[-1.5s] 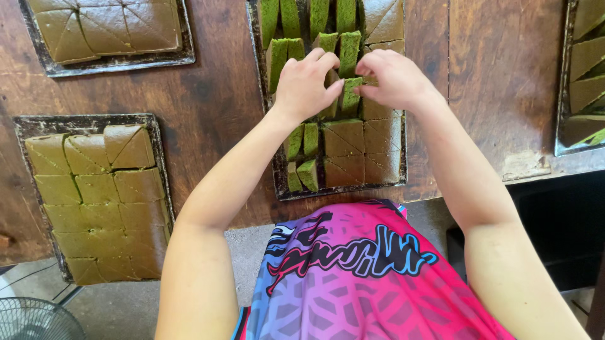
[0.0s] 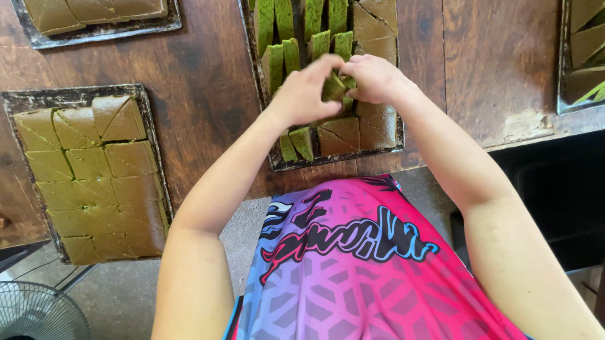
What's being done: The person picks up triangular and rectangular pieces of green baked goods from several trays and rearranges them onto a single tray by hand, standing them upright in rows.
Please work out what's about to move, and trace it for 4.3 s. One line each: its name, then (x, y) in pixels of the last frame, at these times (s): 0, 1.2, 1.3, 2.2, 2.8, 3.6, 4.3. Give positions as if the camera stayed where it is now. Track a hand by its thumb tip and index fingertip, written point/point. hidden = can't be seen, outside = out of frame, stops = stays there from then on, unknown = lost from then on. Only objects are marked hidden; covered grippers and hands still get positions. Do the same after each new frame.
green cake wedge: (333, 88) (327, 33) stops
green cake wedge: (348, 92) (349, 28) stops
green cake wedge: (331, 144) (331, 144) (350, 147) (331, 121) (348, 122) (322, 98) (322, 98)
green cake wedge: (346, 130) (354, 115) (352, 116) (351, 123) (341, 91) stops
left hand: (338, 112)/(341, 76) (341, 142)/(333, 133) (340, 153)/(338, 136) (341, 121)/(334, 99) (337, 125)/(340, 107) outside outside
right hand: (354, 97)/(348, 77) (353, 126)/(353, 97) (357, 127)/(353, 101) (358, 122)/(351, 107) (393, 108)/(391, 99) outside outside

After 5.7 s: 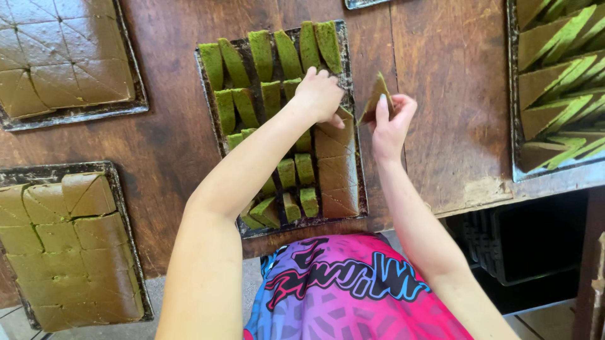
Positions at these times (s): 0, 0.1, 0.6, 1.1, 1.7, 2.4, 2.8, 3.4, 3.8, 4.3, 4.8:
green cake wedge: (340, 115) (342, 114) (340, 95) (343, 91) stops
green cake wedge: (376, 99) (370, 111) (372, 102) (331, 83) (323, 83) (314, 83) stops
green cake wedge: (328, 146) (328, 146) (328, 146) (328, 146) (328, 146) (342, 133) (343, 129) (343, 123) stops
green cake wedge: (341, 135) (341, 135) (341, 135) (341, 135) (374, 128) (369, 149) (352, 145) (323, 129) (313, 108) stops
green cake wedge: (331, 178) (331, 178) (331, 178) (331, 178) (331, 178) (331, 178) (331, 178) (331, 178) (343, 174) (349, 145) hidden
green cake wedge: (345, 166) (345, 166) (345, 166) (345, 166) (345, 166) (345, 166) (345, 166) (339, 160) (370, 175) (366, 165) (361, 167)
left hand: (340, 126)/(335, 97) (341, 131)/(334, 104) (354, 83)/(344, 64) (334, 94)/(331, 77) (332, 90)/(328, 74) (352, 117)/(345, 93) (353, 157)/(354, 124) (327, 131)/(323, 104) (338, 173)/(333, 155) (346, 160)/(350, 135) (359, 179)/(363, 144)
right hand: (383, 99)/(392, 99) (385, 112)/(389, 110) (389, 97)/(396, 94) (352, 89)/(351, 100) (374, 127)/(386, 120) (385, 148)/(390, 142) (374, 136)/(357, 134) (340, 164)/(351, 152) (386, 175)/(387, 168) (382, 166)/(378, 161) (383, 159)/(370, 150)

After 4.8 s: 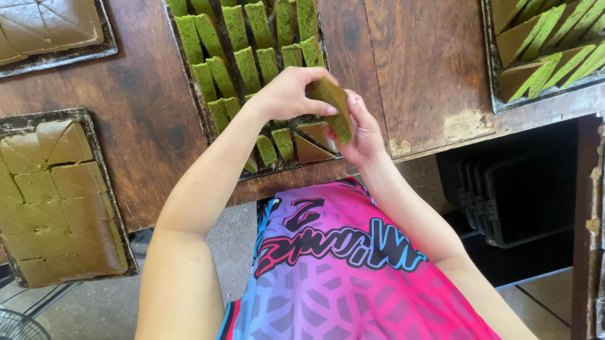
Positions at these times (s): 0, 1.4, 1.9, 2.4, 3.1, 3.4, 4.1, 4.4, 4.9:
dark metal baking tray: (255, 66) (255, 66) (255, 66) (255, 66) (255, 66) (241, 59) outside outside outside
green cake wedge: (333, 107) (295, 88) (295, 88) (295, 88) (295, 88) (295, 88) (295, 88) (295, 88) hidden
green cake wedge: (307, 152) (318, 140) (317, 118) (298, 131) (312, 125) stops
green cake wedge: (319, 135) (350, 116) (339, 122) (320, 121) (331, 118) stops
left hand: (330, 117)/(334, 84) (316, 155)/(319, 142) (332, 156)/(327, 102) (299, 140)/(299, 125) (263, 172)/(259, 171) (233, 178)/(238, 179) (210, 143)/(217, 146) (186, 74)/(198, 80) outside
right hand: (356, 100)/(344, 94) (371, 122)/(378, 115) (367, 126)/(361, 114) (325, 136)/(325, 109) (335, 160)/(328, 155) (327, 158)/(320, 156) (322, 116)/(313, 121) (308, 38)/(300, 42) outside

